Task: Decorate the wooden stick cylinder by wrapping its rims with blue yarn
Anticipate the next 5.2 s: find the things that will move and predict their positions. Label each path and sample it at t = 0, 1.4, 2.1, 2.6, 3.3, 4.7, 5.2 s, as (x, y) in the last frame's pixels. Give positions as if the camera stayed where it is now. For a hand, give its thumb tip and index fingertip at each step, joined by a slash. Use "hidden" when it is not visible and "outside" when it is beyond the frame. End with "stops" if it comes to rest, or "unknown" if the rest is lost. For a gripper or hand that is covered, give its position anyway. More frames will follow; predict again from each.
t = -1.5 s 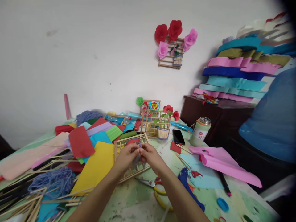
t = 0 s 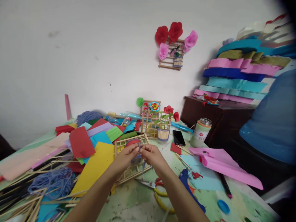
blue yarn strands being braided: (140, 151) (136, 149) (140, 149) (140, 150) (144, 146) (140, 153) (142, 151)
left hand: (142, 147)/(144, 146) (137, 144)/(137, 146) (140, 149)/(141, 151) (139, 149)/(142, 150) (143, 150)/(143, 156) (141, 151)/(145, 151) (143, 149)/(142, 152)
right hand: (140, 150)/(142, 154) (137, 156)/(137, 161) (142, 150)/(141, 155) (142, 152)/(143, 158) (146, 143)/(147, 149) (141, 150)/(144, 155) (142, 149)/(143, 155)

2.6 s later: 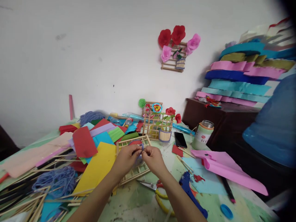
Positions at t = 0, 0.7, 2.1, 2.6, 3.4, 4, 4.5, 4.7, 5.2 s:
blue yarn strands being braided: (142, 150) (146, 147) (142, 154) (144, 152) (139, 153) (149, 155) (157, 158) (154, 156) (142, 153)
left hand: (141, 150)/(144, 151) (145, 151)/(145, 157) (143, 152)/(147, 152) (146, 150)/(144, 153) (143, 150)/(140, 152) (151, 161)/(147, 162) (155, 169)/(151, 170) (152, 163)/(148, 165) (145, 153)/(142, 156)
right hand: (144, 153)/(145, 159) (149, 145)/(149, 150) (143, 151)/(146, 156) (144, 150)/(145, 156) (138, 158)/(140, 161) (149, 144)/(150, 148) (164, 137)/(164, 140) (163, 137)/(161, 140) (142, 153)/(142, 158)

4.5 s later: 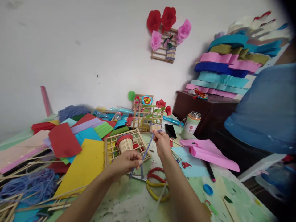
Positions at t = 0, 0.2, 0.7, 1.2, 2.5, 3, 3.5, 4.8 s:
blue yarn strands being braided: (147, 150) (144, 149) (131, 147) stops
left hand: (145, 162)/(141, 163) (142, 157)/(138, 159) (134, 147)/(131, 150) (132, 147)/(133, 150) (134, 143)/(133, 147) (132, 143)/(134, 148) (131, 146)/(131, 148) (130, 148)/(132, 150)
right hand: (154, 130)/(153, 133) (153, 129)/(150, 133) (131, 147)/(132, 152) (131, 150)/(130, 154) (133, 142)/(134, 147) (130, 145)/(132, 151) (133, 146)/(132, 151) (133, 148)/(131, 153)

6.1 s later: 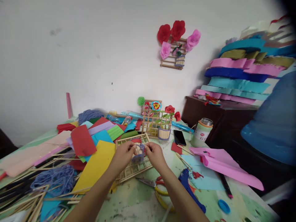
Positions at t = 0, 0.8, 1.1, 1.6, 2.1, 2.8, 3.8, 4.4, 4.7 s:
left hand: (137, 146)/(137, 151) (146, 159)/(146, 161) (147, 159)/(145, 163) (146, 152)/(148, 149) (139, 156)/(145, 150) (143, 149)/(144, 151) (145, 151)/(143, 156) (141, 150)/(140, 155) (139, 145)/(139, 148)
right hand: (145, 146)/(143, 151) (144, 146)/(144, 150) (146, 145)/(146, 148) (145, 145)/(145, 148) (143, 147)/(144, 152) (144, 148)/(143, 153) (144, 150)/(143, 154) (145, 149)/(145, 153) (141, 152)/(141, 154)

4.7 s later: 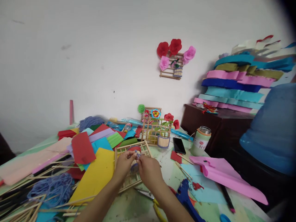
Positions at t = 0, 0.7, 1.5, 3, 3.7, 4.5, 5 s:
left hand: (138, 153)/(138, 156) (142, 155)/(142, 159) (141, 158)/(140, 163) (144, 164)/(145, 167) (141, 157)/(143, 160) (139, 153)/(139, 154) (139, 153)/(137, 156)
right hand: (140, 161)/(140, 162) (141, 156)/(137, 160) (144, 158)/(142, 163) (146, 152)/(145, 156) (143, 158)/(142, 165) (141, 167)/(137, 162) unknown

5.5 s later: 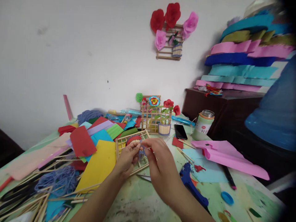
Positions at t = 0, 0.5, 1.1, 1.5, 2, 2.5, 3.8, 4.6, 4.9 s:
left hand: (143, 144)/(141, 145) (141, 146)/(144, 146) (140, 147)/(143, 149) (142, 152)/(146, 154) (138, 145)/(140, 145) (143, 146)/(143, 150) (137, 144)/(139, 148) (142, 146)/(143, 149) (140, 147)/(142, 150)
right hand: (149, 153)/(144, 149) (144, 147)/(142, 153) (143, 150)/(143, 155) (147, 142)/(147, 149) (145, 141)/(146, 146) (143, 145)/(142, 151) (144, 145)/(145, 151) (142, 146)/(140, 143) (141, 147)/(140, 151)

